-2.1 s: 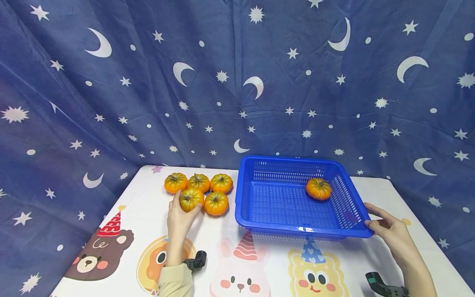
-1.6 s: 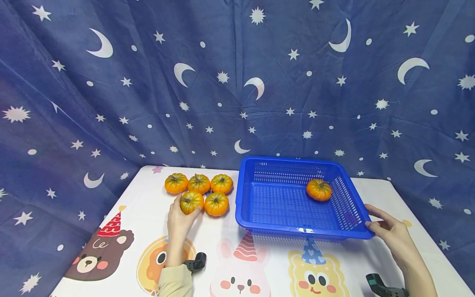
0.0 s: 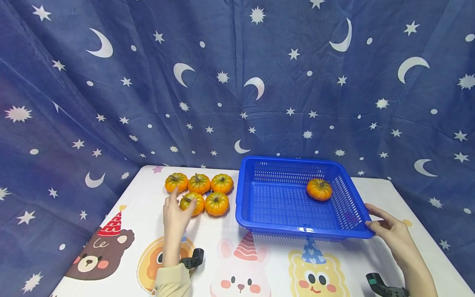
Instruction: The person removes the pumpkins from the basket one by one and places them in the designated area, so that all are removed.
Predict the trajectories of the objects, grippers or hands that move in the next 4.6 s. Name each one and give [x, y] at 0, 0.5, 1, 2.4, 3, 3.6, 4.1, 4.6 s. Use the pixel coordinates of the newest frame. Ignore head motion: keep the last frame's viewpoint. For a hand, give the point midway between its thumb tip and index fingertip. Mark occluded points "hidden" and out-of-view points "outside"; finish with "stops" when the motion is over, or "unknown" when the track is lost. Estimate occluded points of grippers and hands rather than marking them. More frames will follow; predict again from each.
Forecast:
left hand: [185, 194] [185, 188] [201, 180] [264, 156] [290, 151] [312, 157] [314, 164] [317, 173]

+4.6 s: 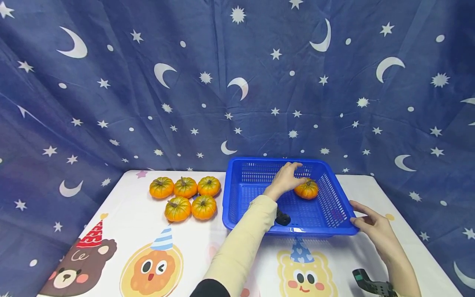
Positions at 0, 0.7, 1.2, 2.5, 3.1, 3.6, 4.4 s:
small orange pumpkin: [306, 189] [306, 189] [306, 188] [307, 190] [303, 190] [298, 186] [283, 176]
left hand: [303, 172] [304, 183] [306, 187] [305, 189] [301, 188] [296, 185] [282, 176]

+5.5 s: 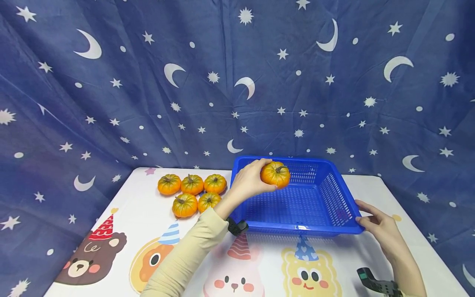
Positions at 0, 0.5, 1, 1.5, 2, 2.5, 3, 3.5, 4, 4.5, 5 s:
small orange pumpkin: [275, 175] [260, 177] [240, 179] [218, 180] [202, 182] [187, 183] [173, 186] [162, 191] [160, 198] [159, 203] [159, 205]
left hand: [274, 174] [258, 176] [237, 178] [216, 181] [199, 183] [184, 185] [169, 187] [159, 192] [156, 199] [155, 204] [155, 206]

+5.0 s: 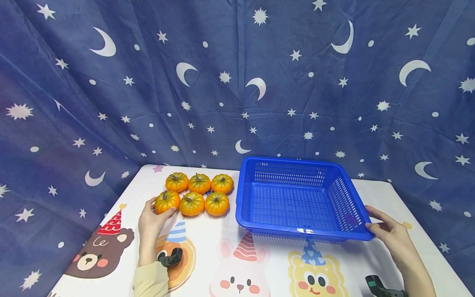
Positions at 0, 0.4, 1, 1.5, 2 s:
left hand: [163, 204] [162, 203] [162, 203] [158, 201] [159, 188]

